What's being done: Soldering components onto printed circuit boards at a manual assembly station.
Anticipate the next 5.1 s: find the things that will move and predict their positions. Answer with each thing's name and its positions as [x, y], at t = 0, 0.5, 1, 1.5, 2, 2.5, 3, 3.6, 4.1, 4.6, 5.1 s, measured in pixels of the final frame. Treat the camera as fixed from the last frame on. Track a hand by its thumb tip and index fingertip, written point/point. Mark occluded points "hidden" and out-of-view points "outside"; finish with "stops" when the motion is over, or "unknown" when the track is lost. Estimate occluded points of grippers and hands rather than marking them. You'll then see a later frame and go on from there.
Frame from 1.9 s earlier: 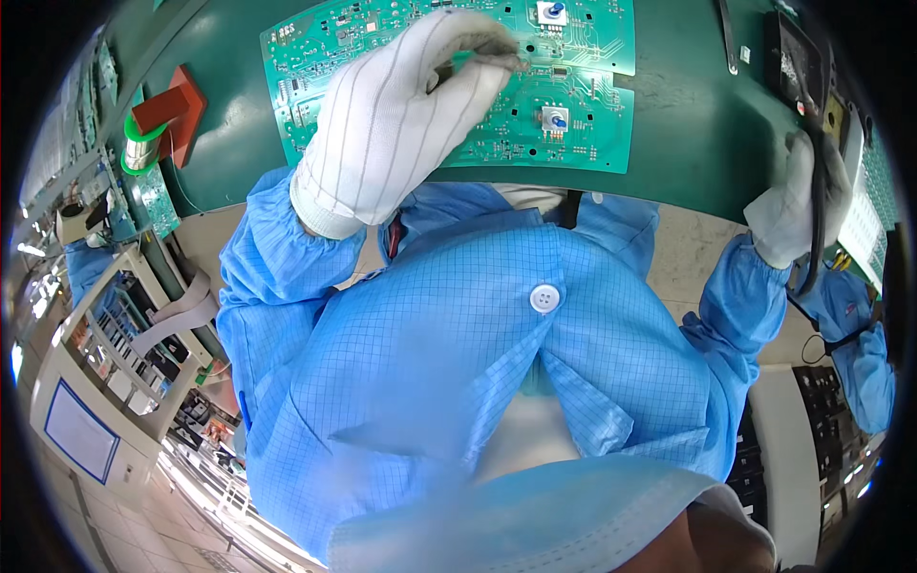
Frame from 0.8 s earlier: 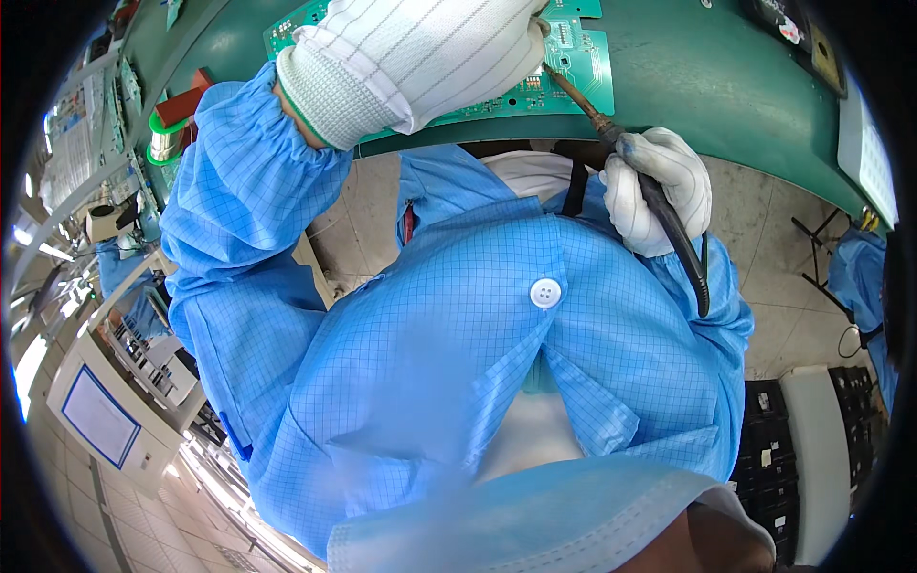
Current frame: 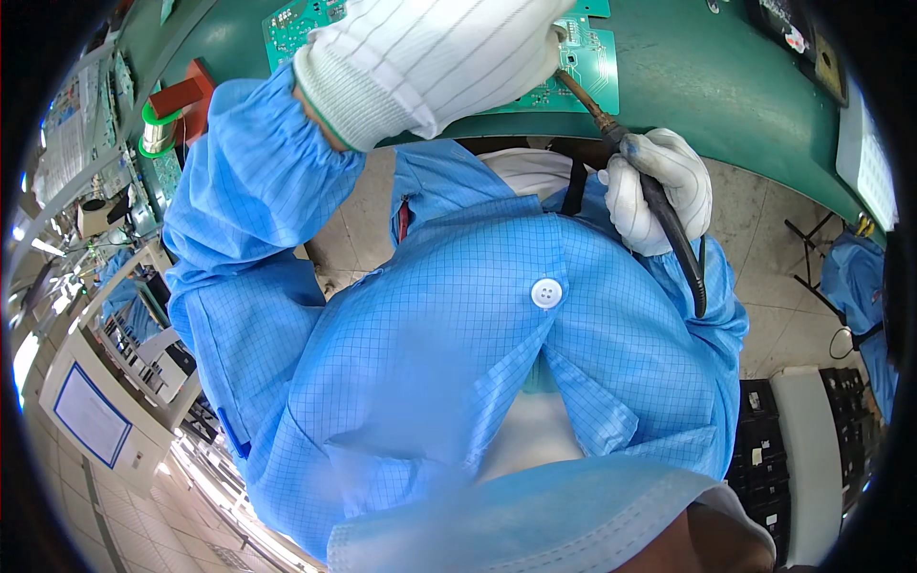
soldering iron: [635, 163] [631, 160] [635, 183] [572, 163] [562, 149] [566, 139] [551, 131] [607, 153] [698, 92] [690, 96] [679, 99]
left hand: [534, 26]/[533, 7] [537, 50]/[464, 28] [510, 43]/[486, 24] [493, 32]/[470, 27] [495, 33]/[468, 29] [497, 35]/[480, 25] outside [555, 9]/outside [488, 49]/[479, 51] [495, 50]/[480, 43] [479, 50]/[472, 40]
right hand: [606, 157]/[629, 140] [603, 156]/[625, 139] [613, 166]/[626, 161] [555, 133]/[551, 109] [551, 123]/[544, 95] [550, 113]/[548, 84] [537, 101]/[542, 84] [592, 116]/[588, 109] [678, 93]/[691, 76] [685, 117]/[682, 95] [666, 118]/[660, 96]

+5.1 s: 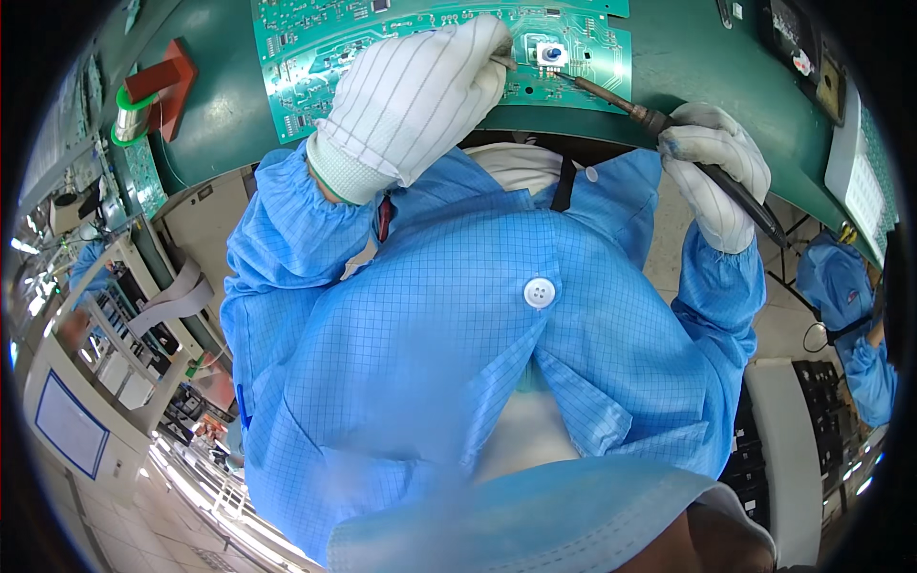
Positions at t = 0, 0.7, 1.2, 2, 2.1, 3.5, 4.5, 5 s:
soldering iron: [681, 140] [671, 152] [658, 152] [646, 150] [646, 151] [775, 134] [770, 84] [773, 80]
long green circuit board: [444, 57] [444, 57] [444, 57] [444, 57] [444, 57] [444, 57] [489, 64] [495, 57]
long green circuit board: [437, 4] [437, 4] [437, 4] [437, 4] [437, 4] hidden outside outside
left hand: [484, 69]/[478, 57] [480, 74]/[483, 59] [480, 82]/[481, 67] [483, 85]/[481, 67] [482, 85]/[481, 67] [527, 84]/[520, 66] outside outside
right hand: [664, 156]/[663, 136] [653, 174]/[655, 151] [638, 177]/[640, 161] [629, 173]/[628, 163] [628, 173]/[627, 163] [759, 129]/[772, 115] [760, 89]/[775, 78] [767, 89]/[781, 80]

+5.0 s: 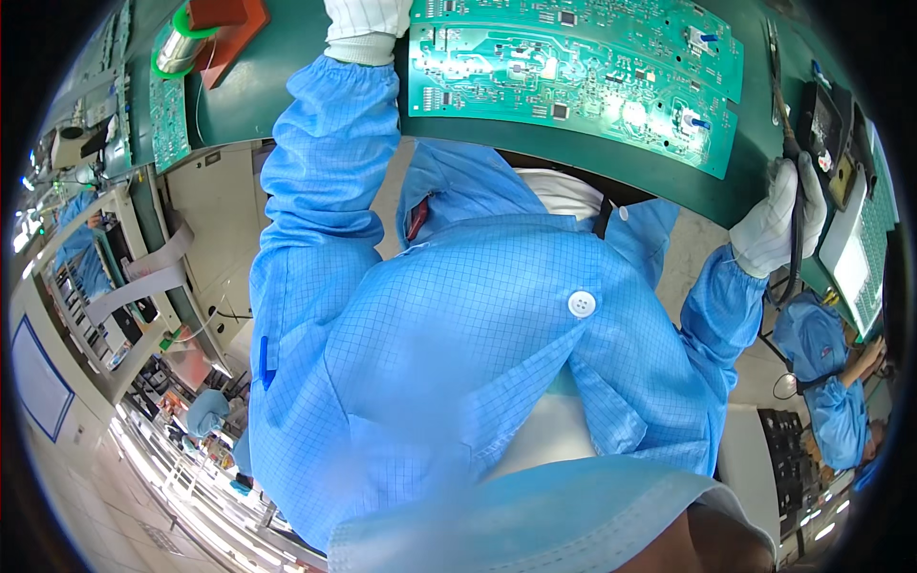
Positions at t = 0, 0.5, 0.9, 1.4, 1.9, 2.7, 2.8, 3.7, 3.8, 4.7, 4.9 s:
soldering iron: [792, 158] [791, 158] [798, 161] [799, 172] [806, 186] [859, 144] stops
long green circuit board: [576, 89] [580, 95] [580, 99] [582, 99] [583, 102] [589, 101] [594, 104] [614, 81] [616, 82] [469, 191] [441, 110]
long green circuit board: [580, 17] [584, 18] [600, 21] [598, 22] [594, 18] [603, 15] [612, 21] [605, 123] [605, 123] [531, 134] hidden
thin solder wire: hidden [392, 89] [395, 79] [389, 61] [386, 49] hidden hidden hidden hidden hidden hidden
left hand: outside outside outside outside outside outside outside [475, 36]/outside [495, 71]/outside [744, 368]/[797, 371] [718, 347]/[733, 351]
right hand: [787, 165]/[799, 158] [782, 164]/[794, 159] [791, 171]/[803, 167] [790, 173]/[804, 168] [808, 187]/[811, 172] [815, 177]/[823, 163] [760, 162]/[755, 150] [741, 155]/[752, 136] [742, 156]/[753, 139] [748, 205]/[780, 195] [727, 220]/[763, 216]

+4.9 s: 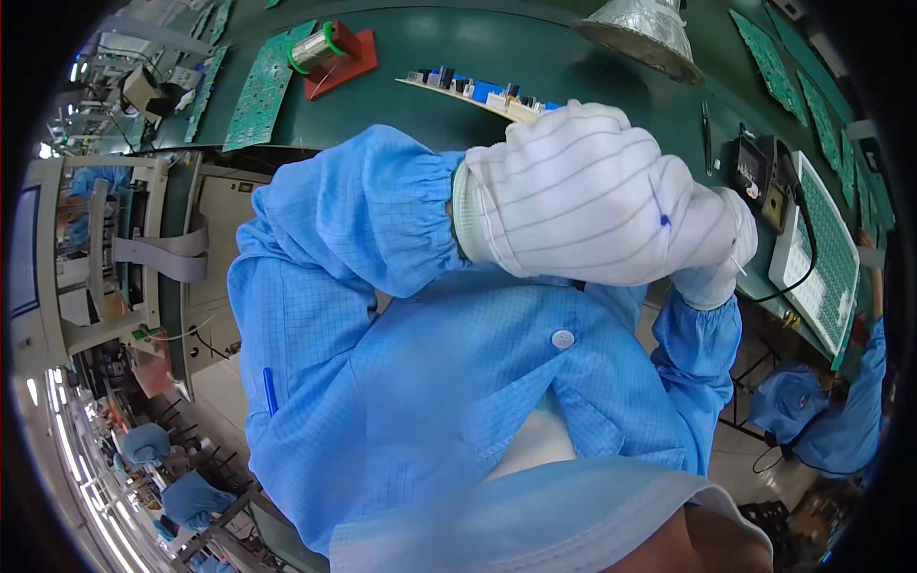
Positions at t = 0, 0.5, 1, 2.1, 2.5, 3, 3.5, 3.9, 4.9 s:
soldering iron: [788, 169] [788, 169] [788, 169] [657, 234] [651, 233] [655, 235] [762, 215] [759, 220] [671, 267]
long green circuit board: [516, 103] [609, 150] [622, 164] [622, 164] [622, 164] [622, 164] [634, 212] [625, 226] [608, 211]
thin solder wire: hidden [399, 68] [416, 113] hidden hidden hidden hidden hidden [499, 241]
left hand: [660, 211]/[667, 203] outside outside [603, 158]/[595, 149] [606, 162]/[592, 153] [608, 139]/[586, 135] [594, 200]/[593, 183] [594, 218]/[608, 195] [593, 208]/[604, 201]
right hand: [664, 202]/[681, 183] [705, 170]/[702, 195] [786, 240]/[786, 238] [646, 225]/[660, 219] [641, 225]/[657, 215] [646, 227]/[663, 219] [759, 215]/[763, 215] [760, 218]/[762, 219] [670, 277]/[681, 260]

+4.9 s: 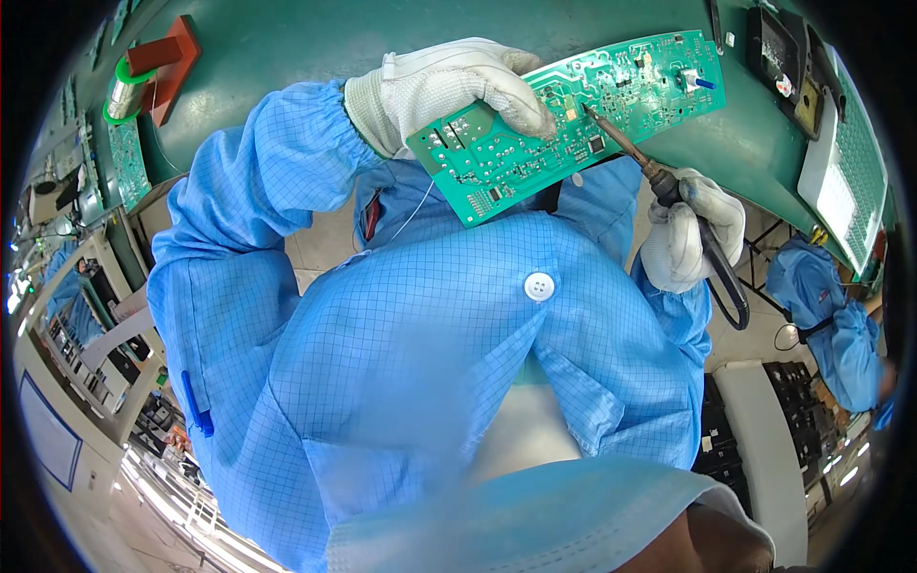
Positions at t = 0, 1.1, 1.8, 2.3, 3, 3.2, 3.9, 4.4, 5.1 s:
soldering iron: [673, 193] [821, 226] [811, 199] [667, 199] [662, 188] [664, 191] [841, 194] [827, 93] [808, 91]
long green circuit board: [570, 117] [600, 114] [576, 98] [561, 118] [561, 118] [561, 118] [660, 123] [643, 119] hidden
left hand: [542, 131]/[562, 97] [524, 121]/[538, 61] [527, 131]/[555, 102] [525, 151]/[543, 123] [526, 150]/[542, 122] [524, 148]/[541, 123] [509, 109]/[552, 72] [531, 86]/[566, 59] unknown
right hand: [672, 206]/[687, 186] [827, 257]/[825, 243] [818, 227]/[821, 215] [669, 213]/[679, 197] [657, 203]/[670, 187] [661, 203]/[673, 188] [840, 202]/[845, 198] [842, 113]/[833, 98] unknown

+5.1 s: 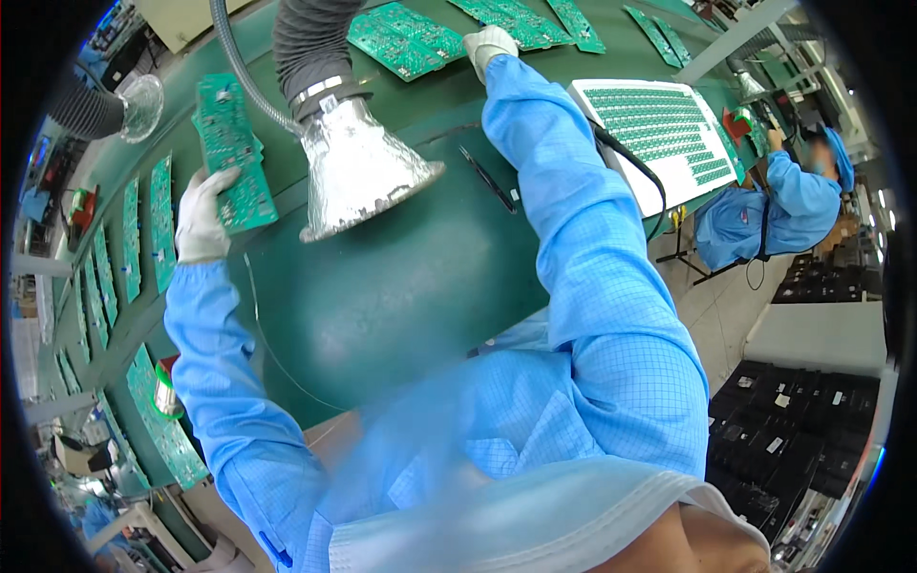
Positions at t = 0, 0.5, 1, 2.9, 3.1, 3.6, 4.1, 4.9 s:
long green circuit board: [234, 150] [309, 104] [285, 145] hidden hidden hidden hidden hidden
green double circuit board panel: [513, 17] [423, 40] [507, 137] [380, 320] stops
thin solder wire: [265, 344] [265, 344] [257, 338] [470, 236] [457, 224] [422, 228] [393, 232] [455, 253]
rotary encoder with blue shaft: hidden hidden hidden [495, 266] [468, 276] [419, 300] [407, 288] [442, 294]
rotary encoder with blue shaft: hidden hidden hidden [509, 262] [494, 258] [439, 246] [410, 242] hidden
left hand: [231, 188]/[230, 165] [288, 126]/[283, 116] [221, 267]/[232, 255] [489, 317]/[455, 285] [488, 298]/[442, 263] [450, 304]/[408, 283] [411, 294]/[390, 284] [441, 308]/[434, 296]
right hand: [472, 51]/[479, 48] [455, 33]/[470, 44] [587, 137]/[576, 107] [533, 258]/[504, 257] [484, 272]/[454, 282] [449, 260]/[436, 255] [417, 249]/[413, 233] [409, 250]/[409, 231]

